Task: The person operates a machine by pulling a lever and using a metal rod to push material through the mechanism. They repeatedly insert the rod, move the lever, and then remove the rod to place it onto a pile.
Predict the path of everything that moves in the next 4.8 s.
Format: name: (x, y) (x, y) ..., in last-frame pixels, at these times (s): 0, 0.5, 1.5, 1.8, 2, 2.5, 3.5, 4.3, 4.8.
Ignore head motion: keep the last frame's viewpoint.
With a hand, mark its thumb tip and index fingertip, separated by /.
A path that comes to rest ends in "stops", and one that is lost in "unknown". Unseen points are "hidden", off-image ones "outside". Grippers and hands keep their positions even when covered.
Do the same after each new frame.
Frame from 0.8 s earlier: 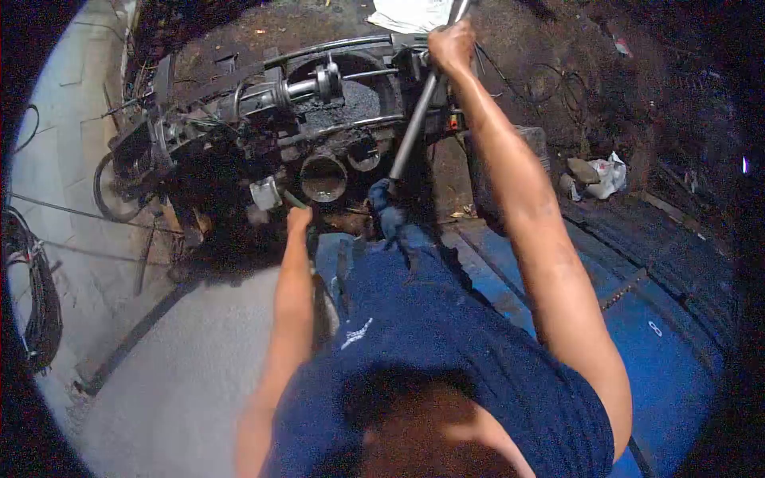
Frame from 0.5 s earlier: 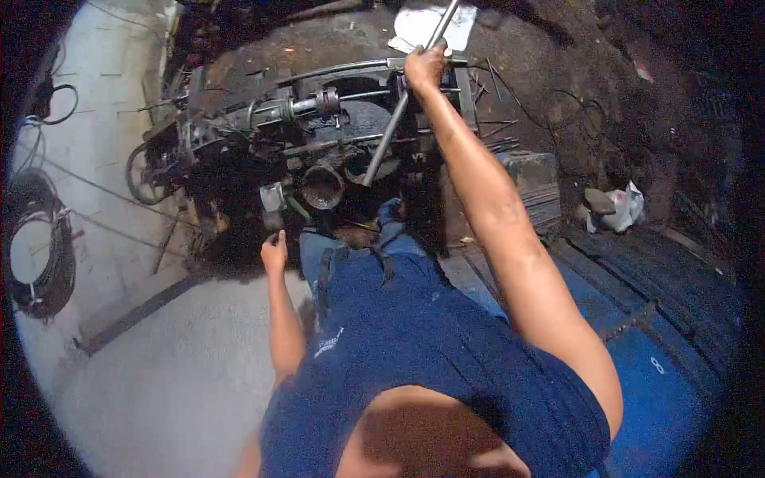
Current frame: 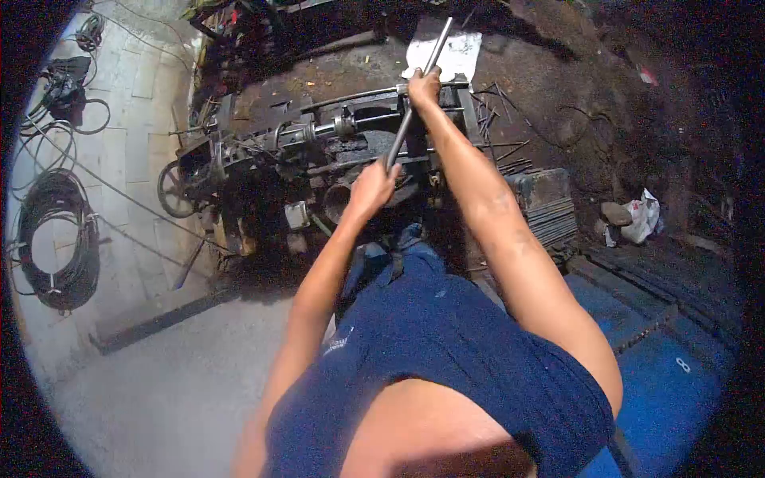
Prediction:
long thick metal lever bar: (415, 96) (419, 91) (411, 101) (415, 107) (418, 113) (407, 103) stops
thin metal rod: (378, 117) (378, 117) (378, 117) (378, 117) (378, 117) (378, 117) (378, 117) (464, 118) (427, 152)
left hand: (396, 164)/(382, 163) (394, 156)/(380, 162) (460, 145)/(455, 158) (414, 203)/(417, 207) (364, 289)/(373, 282) (334, 258)/(348, 263) (335, 287)/(345, 291) (361, 276)/(366, 286) (343, 259)/(349, 266)
right hand: (416, 70)/(431, 71) (414, 67)/(433, 67) (376, 6)/(379, 17) (299, 122)/(301, 115) (368, 174)/(382, 167) (507, 27)/(508, 28) (431, 111)/(431, 109) (491, 128)/(489, 119) (440, 165)/(451, 159)

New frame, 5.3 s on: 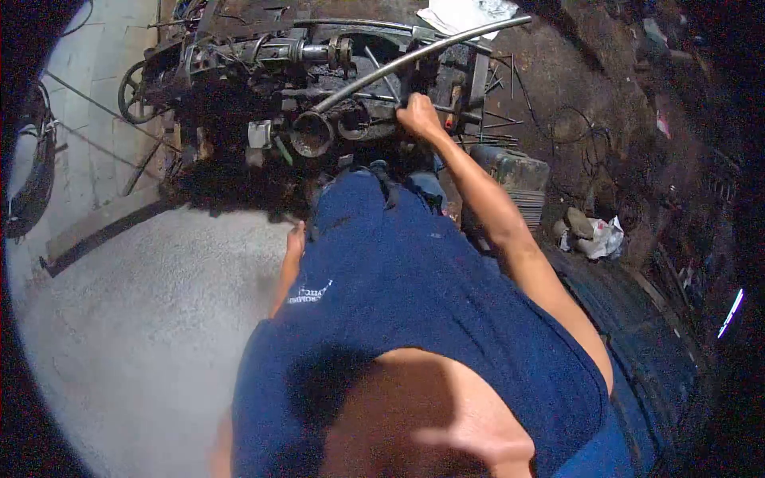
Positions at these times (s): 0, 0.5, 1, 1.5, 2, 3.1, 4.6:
thin metal rod: (396, 97) (430, 126) (514, 96) outside outside (592, 159) hidden
left hand: (302, 221)/(304, 228) (290, 194)/(296, 201) (257, 83)/(267, 86) (290, 44)/(303, 41) (337, 63)/(337, 62) (354, 77)/(348, 72) (548, 183)/(545, 175)
right hand: (401, 111)/(410, 109) (437, 134)/(443, 124) (512, 113)/(519, 104) (461, 2)/outside outside (580, 147)/(577, 148) (494, 220)/(491, 221)

